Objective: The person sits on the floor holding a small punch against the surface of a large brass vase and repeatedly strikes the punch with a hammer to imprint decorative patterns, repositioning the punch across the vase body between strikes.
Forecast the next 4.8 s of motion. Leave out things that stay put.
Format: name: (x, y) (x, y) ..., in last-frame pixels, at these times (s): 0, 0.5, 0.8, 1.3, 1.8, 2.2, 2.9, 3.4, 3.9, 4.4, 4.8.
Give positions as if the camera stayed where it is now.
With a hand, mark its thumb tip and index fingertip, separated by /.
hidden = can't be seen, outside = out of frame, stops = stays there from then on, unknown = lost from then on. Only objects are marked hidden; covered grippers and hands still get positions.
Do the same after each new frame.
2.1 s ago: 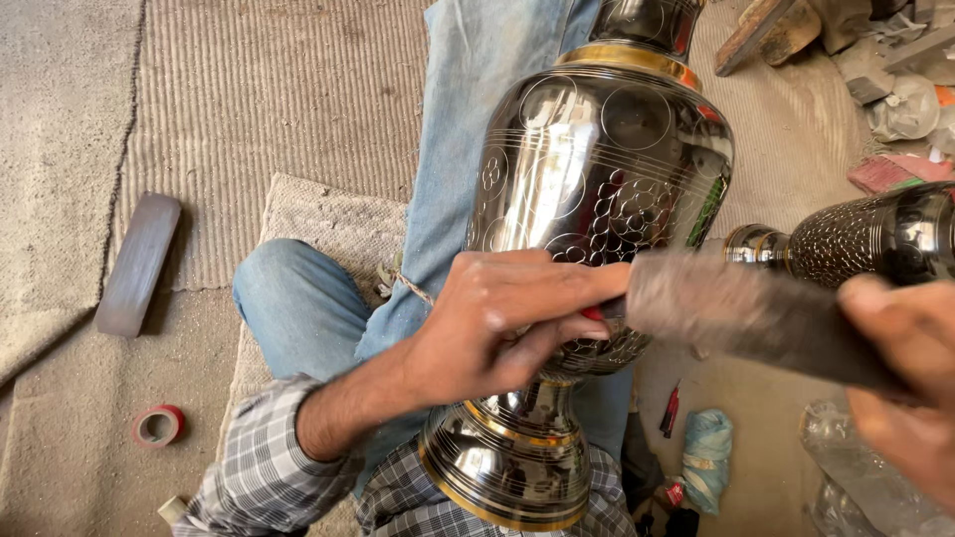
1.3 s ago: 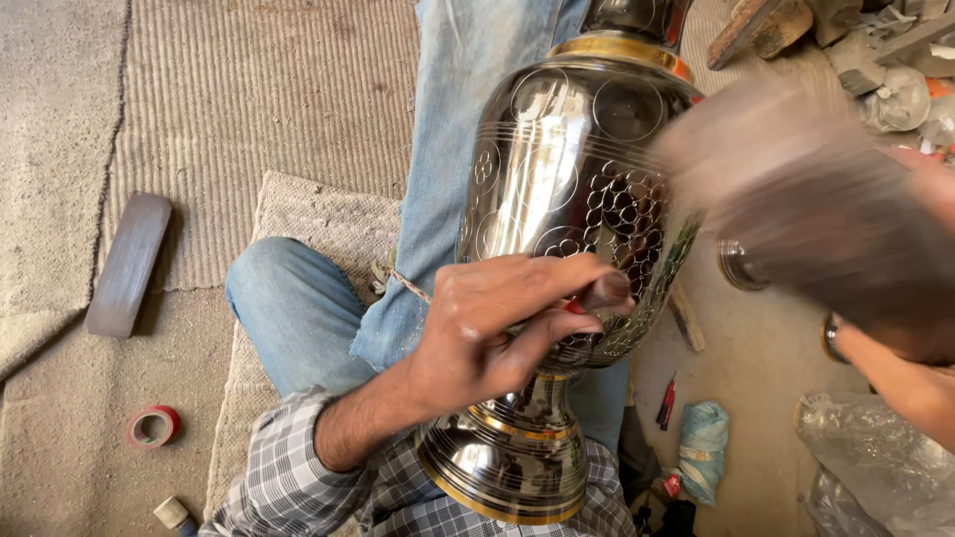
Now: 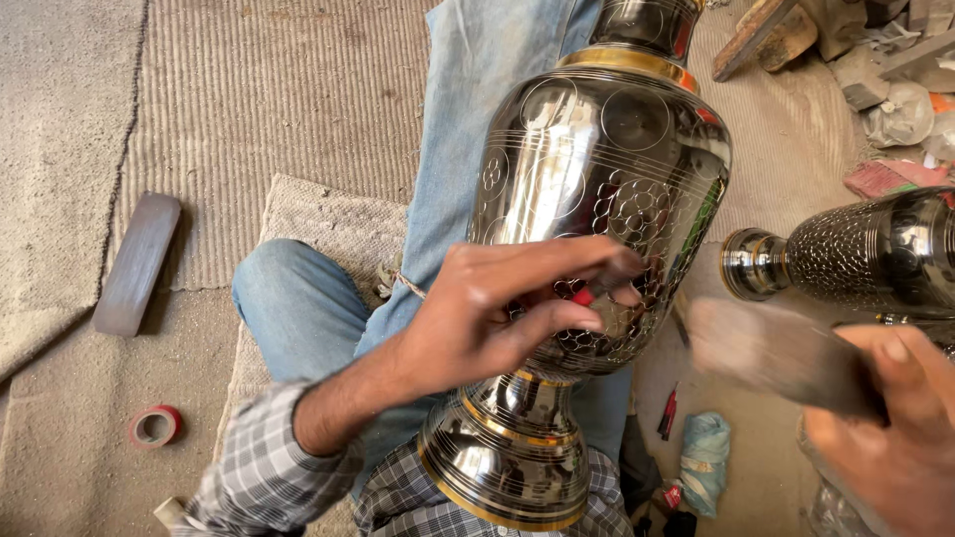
small metal punch with red tape: (600, 283) (575, 304) (579, 310) (587, 321) hidden hidden hidden hidden (522, 302) (509, 307) (497, 312)
dark wooden mallet bar: (791, 358) (833, 211) (668, 266) (721, 279) (692, 317) (643, 274) (613, 184) (700, 320) (709, 305) (657, 301) (672, 299)
left hand: (607, 327)/(642, 275) (573, 322)/(578, 282) (549, 312)/(533, 281) (586, 346)/(601, 304) (570, 339)/(586, 303) (544, 327)/(524, 306) (536, 329)/(485, 310) (579, 353)/(584, 331) (559, 332)/(541, 293) (542, 338)/(539, 309) (537, 343)/(525, 337)
right hand: (824, 377)/(869, 355) (835, 312)/(825, 261) (857, 290)/(721, 207) (851, 311)/(800, 220) (831, 333)/(776, 258) (783, 297)/(689, 199) (806, 280)/(742, 168) (838, 360)/(773, 268) (819, 368)/(773, 270) (802, 344)/(733, 259) (803, 351)/(747, 245)

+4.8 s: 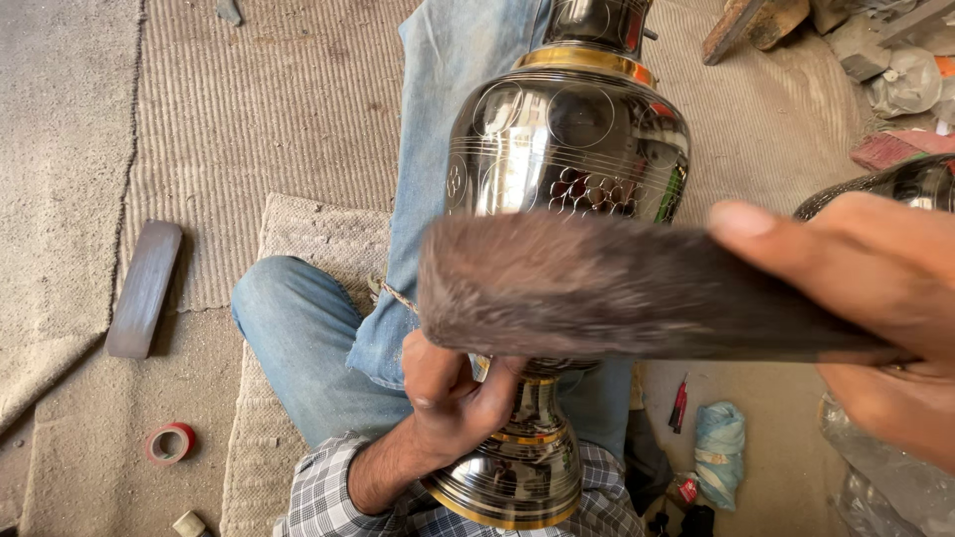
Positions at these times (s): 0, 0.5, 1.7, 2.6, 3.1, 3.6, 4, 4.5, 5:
small metal punch with red tape: (476, 314) (461, 321) hidden (649, 398) (655, 389) (667, 373) (576, 300) (565, 327) (594, 323)
dark wooden mallet bar: (649, 291) (663, 289) (693, 343) (783, 443) (791, 474) (802, 434) (720, 335) (705, 315) (874, 363)
left hand: (523, 343)/(510, 337) (504, 329)/(491, 300) (584, 343)/(625, 307) (610, 404)/(695, 400) (621, 396)/(702, 399) (583, 354)/(701, 353) (582, 315)/(606, 273) (557, 338)/(575, 315) (574, 334)/(612, 300)
right hand: (787, 336)/(712, 232) (723, 344)/(727, 255) (762, 394)/(776, 340) (680, 406)/(721, 412) (693, 422)/(700, 420) (709, 403)/(737, 416) (704, 377)/(779, 328) (773, 372)/(774, 285) (777, 369)/(806, 338)

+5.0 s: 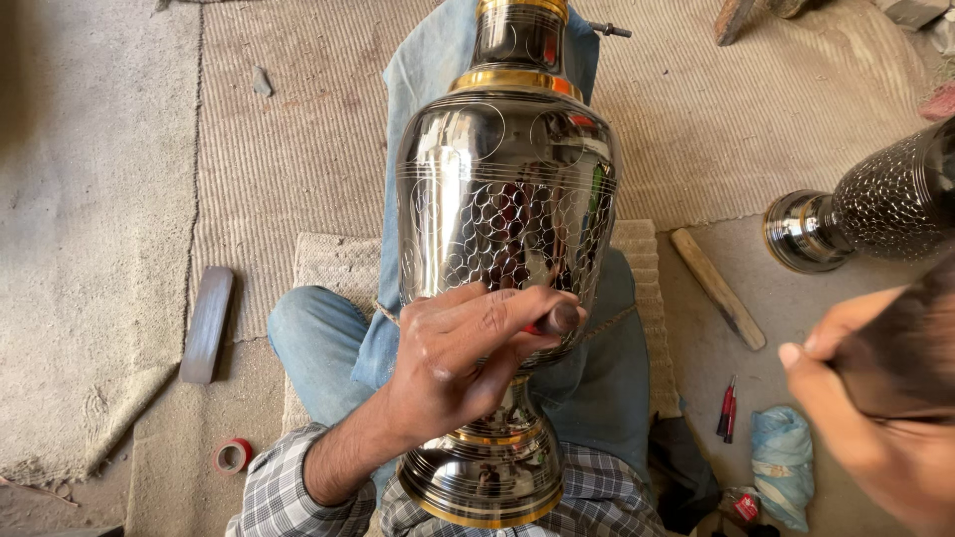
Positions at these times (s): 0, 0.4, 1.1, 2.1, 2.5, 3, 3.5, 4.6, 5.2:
small metal punch with red tape: (551, 322) (616, 366) (611, 355) (497, 274) (538, 291) (554, 307) (574, 317) (583, 312) (509, 303)
dark wooden mallet bar: (903, 346) (845, 396) (719, 368) (693, 277) (709, 263) (682, 300) (786, 269) (714, 317) (682, 237)
left hand: (539, 335)/(559, 298) (569, 361)/(637, 340) (580, 366)/(649, 333) (517, 302)/(493, 241) (541, 309)/(546, 270) (548, 327)/(570, 268) (550, 337)/(582, 283) (561, 326)/(615, 278) (519, 312)/(508, 279)
right hand: (794, 361)/(816, 323) (719, 390)/(756, 362) (726, 394)/(792, 355) (739, 325)/(770, 247) (764, 315)/(804, 244) (763, 352)/(766, 258) (751, 352)/(754, 291) (760, 351)/(783, 279) (789, 304)/(742, 211)

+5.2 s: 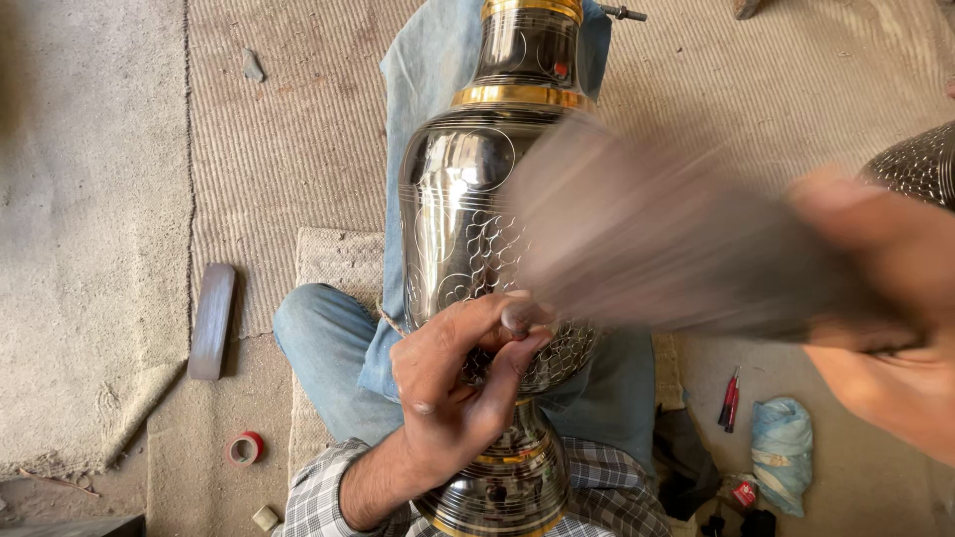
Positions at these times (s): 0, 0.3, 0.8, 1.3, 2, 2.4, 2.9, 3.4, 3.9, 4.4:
small metal punch with red tape: (516, 324) (555, 321) (559, 324) (481, 313) (498, 318) (470, 317) (515, 300) (511, 315) (602, 319) (624, 356)
dark wooden mallet bar: (694, 246) (709, 281) (768, 285) (656, 257) (669, 280) (632, 264) (642, 229) (644, 256) (791, 312) (878, 395)
left hand: (527, 330)/(516, 301) (551, 340)/(561, 296) (546, 343)/(563, 289) (512, 329)/(470, 296) (527, 328)/(507, 311) (504, 327)/(452, 287) (531, 320)/(506, 298) (529, 320)/(508, 287) (570, 332)/(616, 288) (561, 354)/(657, 326)
right hand: (801, 317)/(759, 225) (807, 323)/(785, 233) (791, 338)/(776, 228) (794, 304)/(721, 207) (818, 307)/(694, 223) (838, 293)/(668, 204) (768, 270)/(656, 171) (785, 280)/(674, 173) (771, 358)/(828, 269) (807, 396)/(900, 362)

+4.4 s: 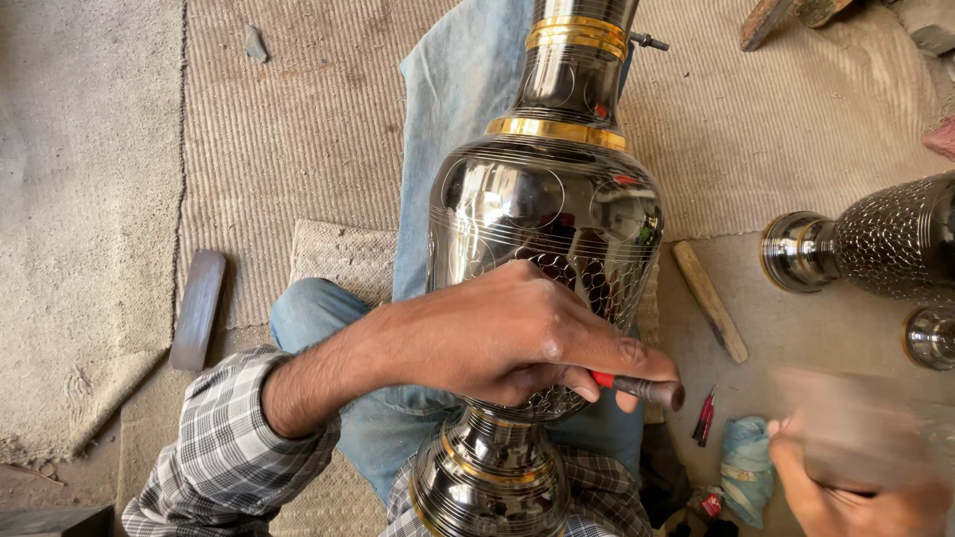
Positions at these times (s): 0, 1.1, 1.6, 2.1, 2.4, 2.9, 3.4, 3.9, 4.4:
small metal punch with red tape: (636, 388) (515, 323) (499, 456) outside (335, 396) (454, 285) (472, 295) (517, 289) (535, 288)
dark wooden mallet bar: (851, 430) (671, 274) (749, 412) (743, 395) (733, 386) (795, 283) (620, 207) (635, 185) outside
left hand: (572, 379)/(672, 363) (534, 339)/(528, 299) unknown
right hand: (785, 424)/(874, 402) (788, 327)/(764, 219) (622, 374)/(738, 347) (620, 361)/(726, 342) (607, 370)/(688, 331) (691, 362)/(731, 300) (732, 260)/(668, 129) (757, 226)/(645, 128) (910, 269)/(843, 164)

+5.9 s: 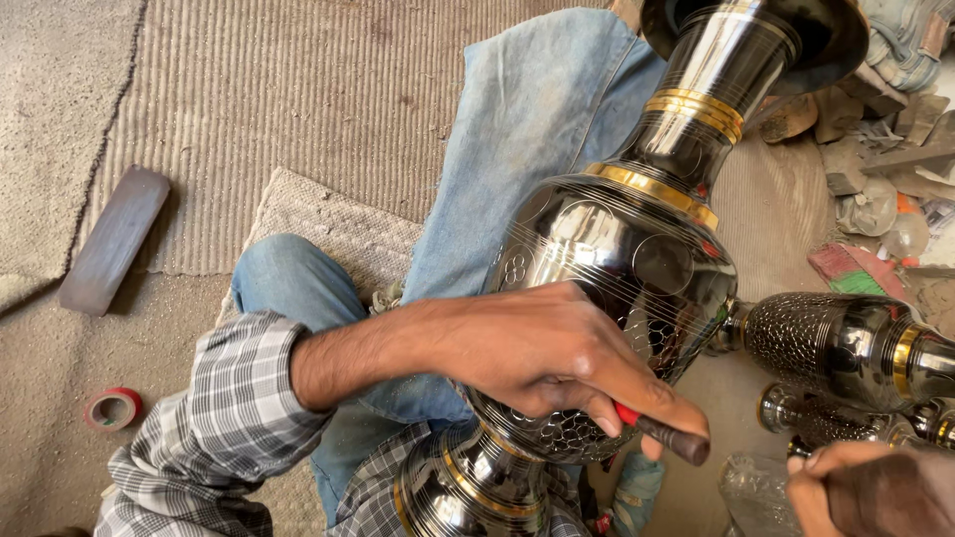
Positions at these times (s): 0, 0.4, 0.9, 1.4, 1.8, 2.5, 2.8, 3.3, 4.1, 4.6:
small metal punch with red tape: (658, 431) (614, 351) (569, 349) (564, 318) (607, 366) (657, 427) (647, 390) (595, 332) (554, 313) (590, 319)
dark wooden mallet bar: (888, 500) (933, 399) (695, 325) (840, 187) (741, 371) (881, 509) (807, 412) (737, 304) (689, 270) (764, 256)
left hand: (607, 413)/(691, 417) (599, 385)/(634, 316) (577, 363)/(589, 304) (579, 354)/(577, 288) (603, 392)/(647, 333) (605, 408)/(698, 415) (606, 382)/(680, 368) (588, 359)/(604, 306) (575, 336)/(557, 279) (599, 349)/(596, 292)
right hand: (825, 453)/(846, 461) (863, 387)/(892, 386) (788, 359)/(789, 259) (819, 337)/(844, 288) (801, 426)/(832, 346) (834, 455)/(848, 454) (798, 441)/(826, 441) (794, 360)/(804, 264) (791, 306)/(720, 216) (806, 332)/(789, 266)

